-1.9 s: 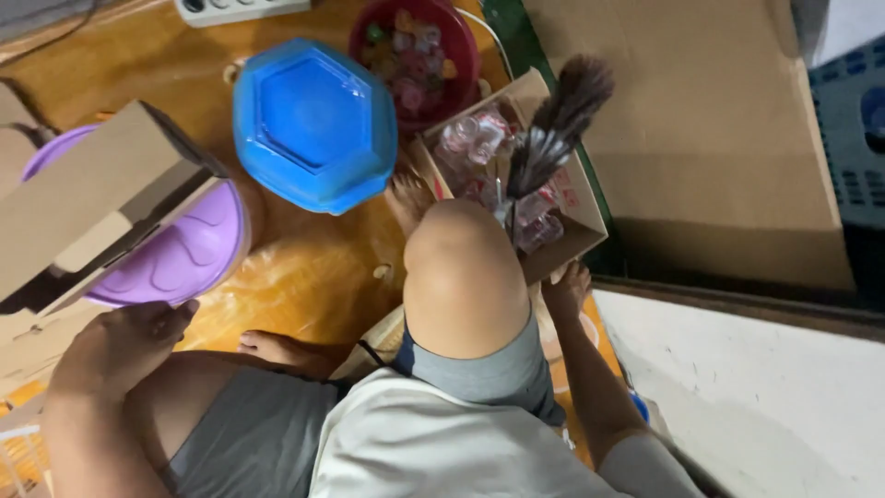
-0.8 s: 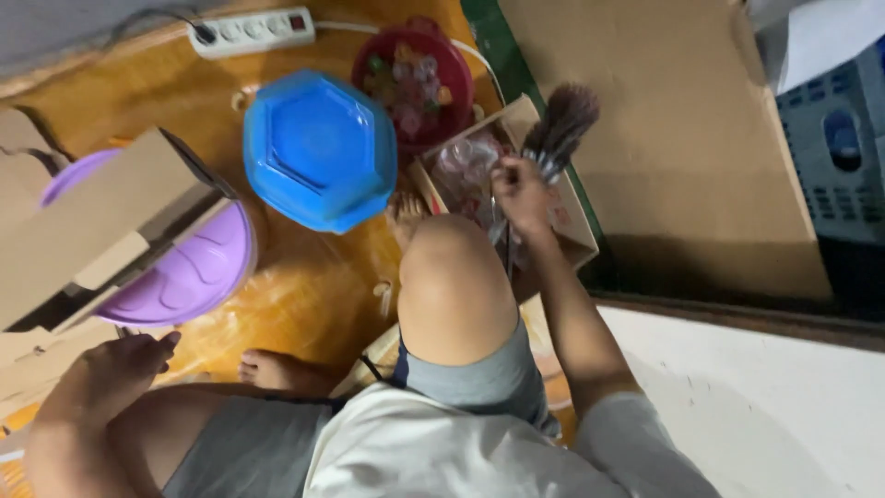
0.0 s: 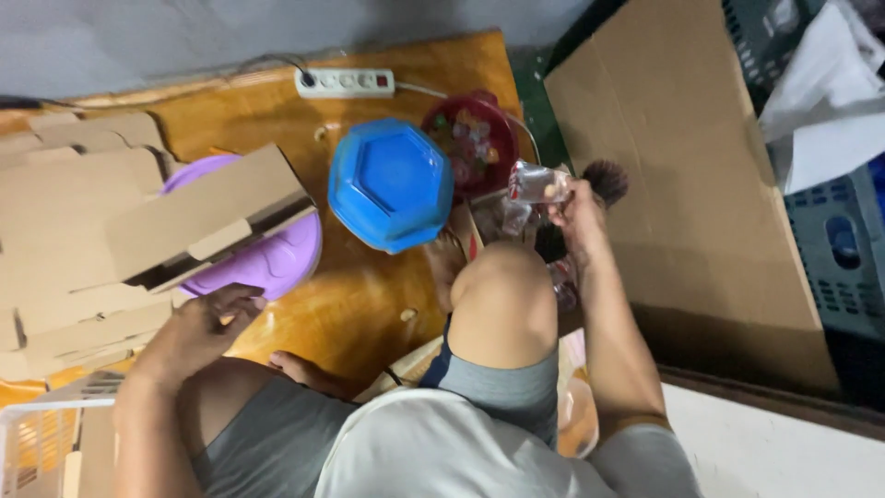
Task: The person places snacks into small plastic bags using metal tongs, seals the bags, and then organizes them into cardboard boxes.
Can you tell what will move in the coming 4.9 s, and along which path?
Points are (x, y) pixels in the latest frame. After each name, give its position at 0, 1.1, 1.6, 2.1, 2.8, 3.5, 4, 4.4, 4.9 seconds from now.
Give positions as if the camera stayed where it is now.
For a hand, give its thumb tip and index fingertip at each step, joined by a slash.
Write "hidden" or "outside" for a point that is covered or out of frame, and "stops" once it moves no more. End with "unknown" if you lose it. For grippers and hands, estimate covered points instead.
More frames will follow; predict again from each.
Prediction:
clear water cup with red Vit label: (538, 184) (296, 261) (258, 276) (267, 280) (279, 260) (294, 268) (294, 274) (295, 277) (309, 270)
left hand: (257, 310)/(261, 301) (354, 284)/(233, 224) (317, 294)/(183, 224) (306, 308)/(201, 224) (288, 263)/(257, 198) (298, 254)/(289, 219) (294, 251)/(289, 224) (289, 247)/(292, 225) (314, 242)/(311, 224)
right hand: (569, 181)/(553, 177) (362, 260)/(340, 213) (346, 286)/(313, 195) (334, 286)/(316, 198) (329, 257)/(315, 200) (338, 237)/(315, 203) (330, 236)/(312, 209) (330, 232)/(306, 210) (334, 233)/(315, 212)

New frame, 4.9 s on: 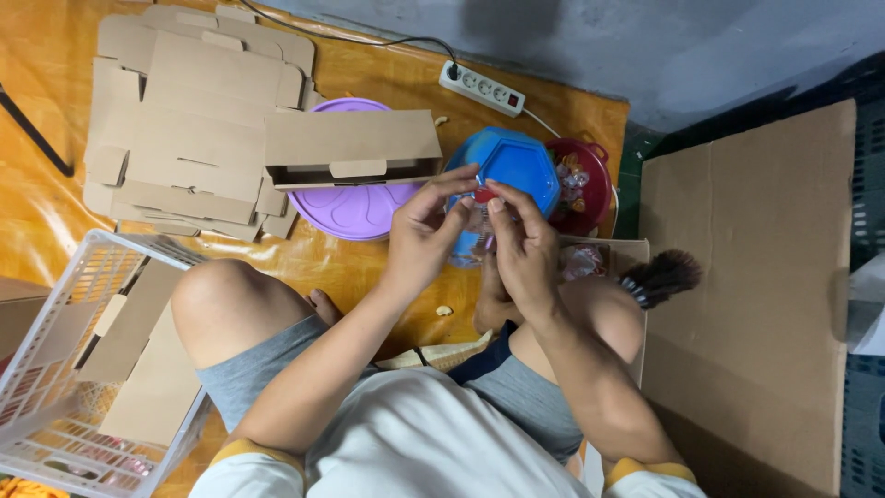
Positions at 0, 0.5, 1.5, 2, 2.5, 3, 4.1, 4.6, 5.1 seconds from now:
clear water cup with red Vit label: (473, 221) (461, 227) (461, 207) (459, 206) (461, 206) (460, 205) (384, 170) (389, 172) (406, 167)
left hand: (470, 201)/(478, 185) (457, 201)/(467, 184) (463, 204)/(457, 171) (450, 199)/(451, 173) (450, 195)/(456, 172) (454, 195)/(448, 150) (330, 143)/(340, 125) (326, 144)/(337, 126) (339, 173)/(343, 137)
right hand: (493, 201)/(487, 177) (483, 202)/(477, 180) (453, 225)/(493, 158) (443, 230)/(488, 165) (442, 231)/(490, 168) (438, 225)/(488, 163) (391, 195)/(389, 145) (405, 173)/(387, 155) (413, 237)/(408, 202)

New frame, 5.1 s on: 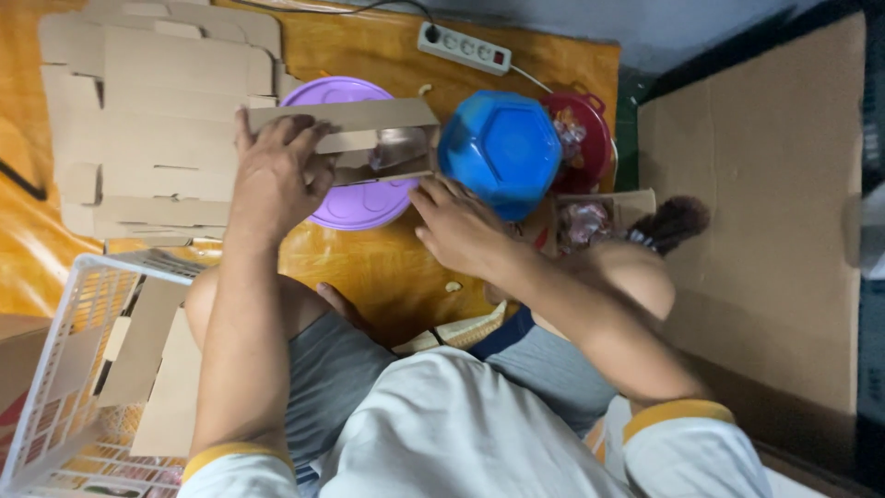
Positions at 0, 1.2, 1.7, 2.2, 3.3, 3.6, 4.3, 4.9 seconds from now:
long brown cardboard snack box: (346, 142) (307, 147) stops
small clear plastic bag: hidden hidden hidden hidden hidden (598, 374) (736, 231) (501, 179)
left hand: (331, 169)/(329, 129) (303, 238)/(270, 265) unknown
right hand: (418, 227)/(408, 190) (618, 375)/(619, 376) (573, 364)/(595, 366) (584, 362)/(604, 372) (602, 366)/(603, 366) (621, 367)/(609, 369) (726, 253)/(731, 259) (514, 176)/(511, 173)

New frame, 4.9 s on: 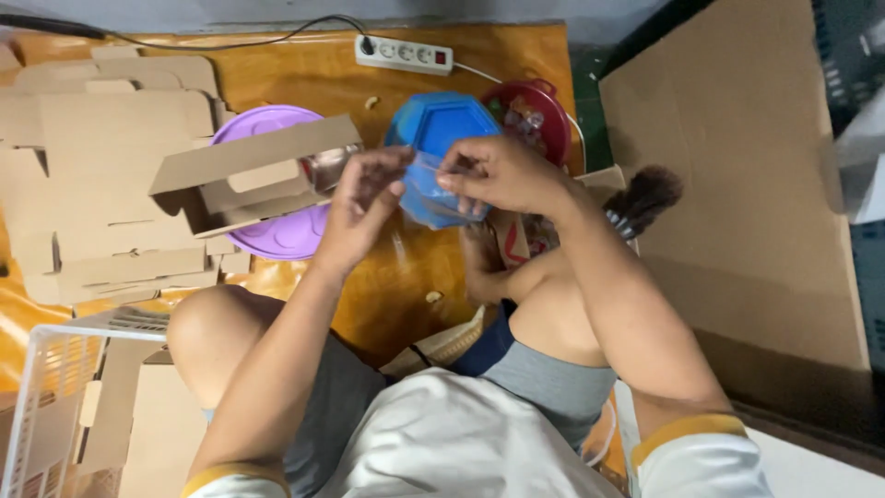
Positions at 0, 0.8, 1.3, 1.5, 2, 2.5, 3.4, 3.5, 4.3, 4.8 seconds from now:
small clear plastic bag: (433, 190) (419, 184) (432, 140) (417, 129) (469, 86) (438, 125) (440, 189) (454, 189) (431, 185) (437, 185)
blue hexagonal plastic lid: (442, 138) (442, 138) (442, 138) (442, 138) (442, 138) (442, 138) (442, 138) (442, 138) (579, 145) (588, 196)
left hand: (407, 187)/(401, 160) (409, 158)/(411, 161) (414, 146)/(399, 134) (439, 139)/(434, 137) (433, 136)/(437, 126) (419, 139)/(423, 142) (428, 175)/(426, 169) (431, 178)/(428, 176) (406, 165)/(407, 163) (401, 172)/(404, 162)
right hand: (444, 185)/(442, 182) (439, 161)/(436, 161) (465, 138)/(462, 125) (450, 154)/(447, 141) (444, 142)/(444, 131) (455, 117)/(461, 114) (552, 83)/(548, 78) (513, 128)/(527, 120) (633, 158)/(636, 160) (621, 203)/(633, 213)

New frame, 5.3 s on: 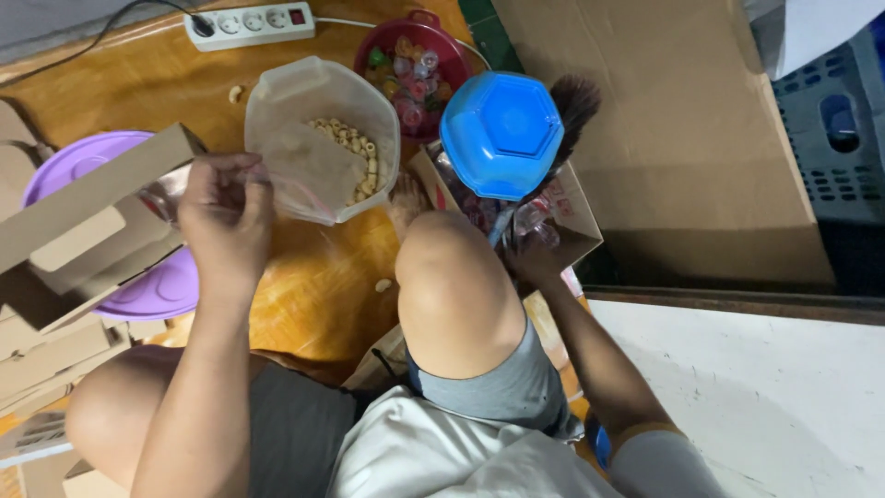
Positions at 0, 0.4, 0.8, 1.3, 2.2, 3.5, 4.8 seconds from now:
small clear plastic bag: (304, 180) (289, 160) (327, 167) (336, 166) (316, 159) (312, 160) (322, 164)
metal tongs: (502, 232) (526, 234) (626, 234) (356, 122) (337, 148) (285, 143) (355, 155)
left hand: (252, 175)/(252, 162) (232, 166)/(232, 155) (287, 173)/(282, 161) (309, 177)/(302, 180) (291, 177)/(288, 179) (288, 173)/(287, 185) (291, 174)/(293, 176)
right hand: (499, 245)/(517, 247) (516, 244)/(535, 226) (673, 255)/(682, 251) (411, 128)/(435, 108) (378, 148)/(374, 129) (451, 137)/(439, 103) (390, 157)/(412, 140)

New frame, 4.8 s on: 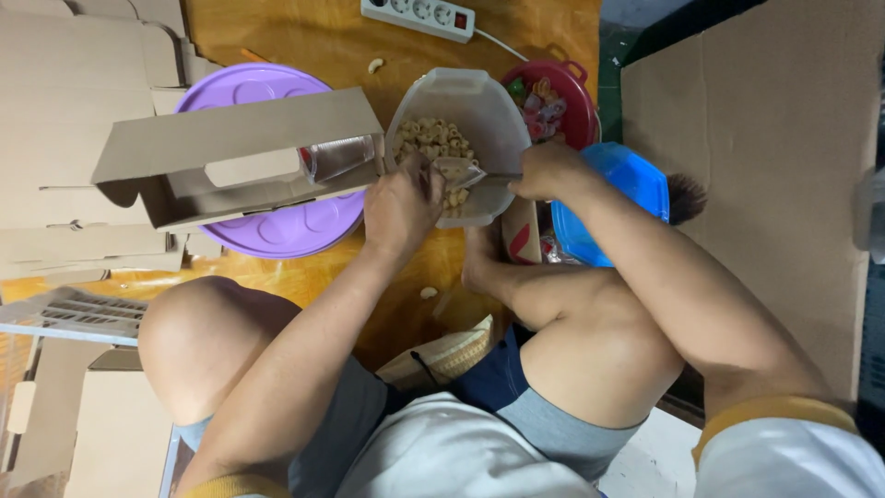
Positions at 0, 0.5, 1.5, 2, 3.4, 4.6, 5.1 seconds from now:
small clear plastic bag: (460, 174) (457, 170) (454, 160) (464, 178) (472, 157) (463, 164) (470, 178)
metal tongs: (498, 180) (501, 165) (566, 183) (528, 164) (496, 163) (620, 190) (600, 192)
left hand: (431, 173)/(427, 173) (430, 165)/(423, 167) (429, 157)/(423, 169) (437, 174)/(436, 176) (444, 154)/(441, 153) (436, 163)/(438, 166) (446, 175)/(439, 185)
right hand: (505, 186)/(527, 177) (523, 171)/(530, 162) (621, 219)/(619, 177) (554, 176)/(560, 161) (500, 185)/(501, 161) (666, 237)/(676, 203) (643, 243)/(652, 202)

